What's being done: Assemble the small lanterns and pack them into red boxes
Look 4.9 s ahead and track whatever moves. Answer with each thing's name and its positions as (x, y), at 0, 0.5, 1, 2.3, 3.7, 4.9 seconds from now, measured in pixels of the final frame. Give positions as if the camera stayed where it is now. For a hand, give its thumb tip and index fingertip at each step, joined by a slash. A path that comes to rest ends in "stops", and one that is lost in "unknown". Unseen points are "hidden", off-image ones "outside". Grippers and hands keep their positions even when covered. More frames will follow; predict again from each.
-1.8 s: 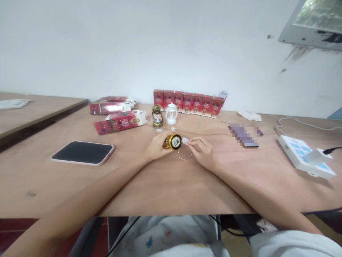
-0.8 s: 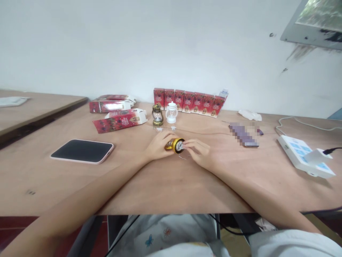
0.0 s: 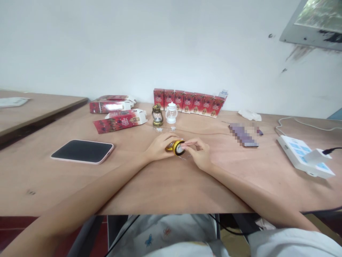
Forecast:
right hand: (182, 146)/(185, 145) (184, 147)/(182, 148) stops

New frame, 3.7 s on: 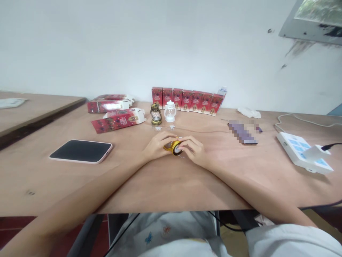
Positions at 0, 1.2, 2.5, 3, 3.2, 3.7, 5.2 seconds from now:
left hand: (177, 151)/(179, 141) (178, 151)/(180, 141) (178, 151)/(180, 141) (178, 151)/(180, 142) (177, 151)/(180, 141) (178, 152)/(180, 142) (178, 158)/(171, 143)
right hand: (181, 147)/(179, 149) (183, 146)/(180, 148) (183, 147)/(179, 148) (180, 148)/(182, 147) (182, 148)/(180, 150) (182, 150)/(179, 150) (177, 153)/(178, 154)

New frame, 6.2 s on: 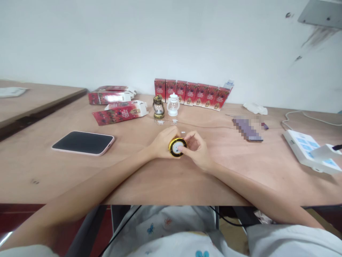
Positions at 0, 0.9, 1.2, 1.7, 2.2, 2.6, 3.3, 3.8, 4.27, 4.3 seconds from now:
small gold lantern: (177, 146) (178, 145) (175, 141) (172, 139) (172, 135) (177, 134) (179, 135) stops
thin wire lantern handle: hidden hidden hidden (189, 143) (195, 147) (202, 149) (208, 166) stops
left hand: (183, 154)/(180, 142) (184, 152)/(176, 142) (180, 147)/(175, 137) (174, 139)/(173, 134) (174, 137)/(171, 131) (182, 136)/(177, 128) (182, 136)/(178, 131) stops
right hand: (178, 148)/(186, 141) (177, 153)/(181, 141) (182, 142)/(183, 133) (188, 139)/(180, 136) (187, 139)/(183, 141) (187, 136)/(189, 137) (185, 136)/(187, 136) (182, 139)/(185, 137) (181, 138)/(186, 132) (181, 138)/(185, 132)

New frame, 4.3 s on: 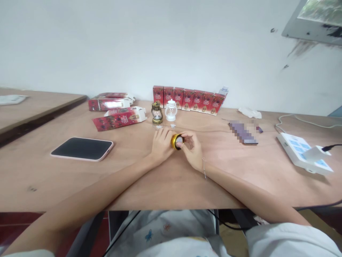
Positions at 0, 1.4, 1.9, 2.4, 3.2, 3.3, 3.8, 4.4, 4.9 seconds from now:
small gold lantern: (177, 141) (179, 134) (183, 130) (192, 128) (181, 133) (182, 134) (183, 135) (186, 135) (183, 138)
thin wire lantern handle: (204, 169) (210, 165) (210, 163) (177, 139) (172, 135) (172, 135) (169, 132) stops
left hand: (180, 139)/(176, 136) (184, 146)/(180, 130) (201, 188)/(214, 181) (177, 132)/(176, 130) (174, 133)/(173, 132) (179, 138)/(178, 137) (170, 125)/(172, 131) (164, 121)/(163, 128) (165, 122)/(164, 130)
right hand: (179, 142)/(183, 136) (185, 134)/(187, 131) (195, 129)/(195, 126) (203, 126)/(203, 126) (184, 136)/(188, 129) (182, 138)/(187, 129) (187, 133)/(189, 129) (191, 131)/(191, 129) (188, 134)/(190, 131)

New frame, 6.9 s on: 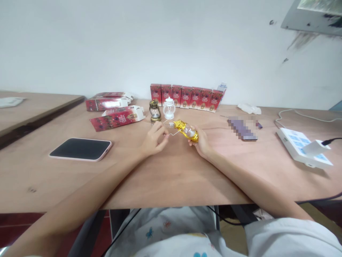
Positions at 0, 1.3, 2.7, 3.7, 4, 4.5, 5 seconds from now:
left hand: (168, 137)/(167, 139) (168, 136)/(167, 139) (175, 141)/(169, 144) (173, 136)/(170, 142) (174, 136)/(170, 142) (171, 137)/(168, 137) (173, 143)/(170, 144)
right hand: (194, 124)/(193, 131) (194, 125)/(194, 131) (196, 126)/(197, 130) (189, 128)/(189, 129) (189, 128)/(190, 131) (193, 129)/(195, 123) (194, 131)/(192, 125)

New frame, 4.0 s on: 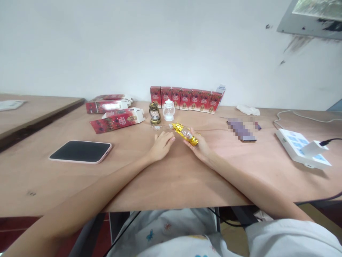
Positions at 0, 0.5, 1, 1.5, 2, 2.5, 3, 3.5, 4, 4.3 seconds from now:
small gold lantern: (185, 133) (190, 132) (191, 134) (189, 139) (189, 137) (187, 134) (185, 130) (198, 122) (193, 128) (186, 124)
thin wire lantern handle: (173, 133) (174, 135) (175, 139) (174, 144) (173, 142) (170, 137) hidden hidden hidden hidden
left hand: (174, 137)/(170, 144) (171, 139)/(168, 139) (173, 144)/(170, 146) (174, 148)/(170, 151) (176, 147)/(169, 151) (166, 138)/(166, 138) (165, 137)/(173, 133) (135, 125)/(124, 111) (134, 123)/(127, 114) (129, 120)/(126, 113)
right hand: (189, 130)/(190, 132) (193, 131)/(194, 125) (194, 132)/(192, 127) (193, 136)/(190, 130) (193, 135)/(190, 127) (190, 136)/(191, 128) (190, 133)/(192, 123) (194, 129)/(199, 123) (191, 135)/(197, 127) (192, 136)/(199, 128)

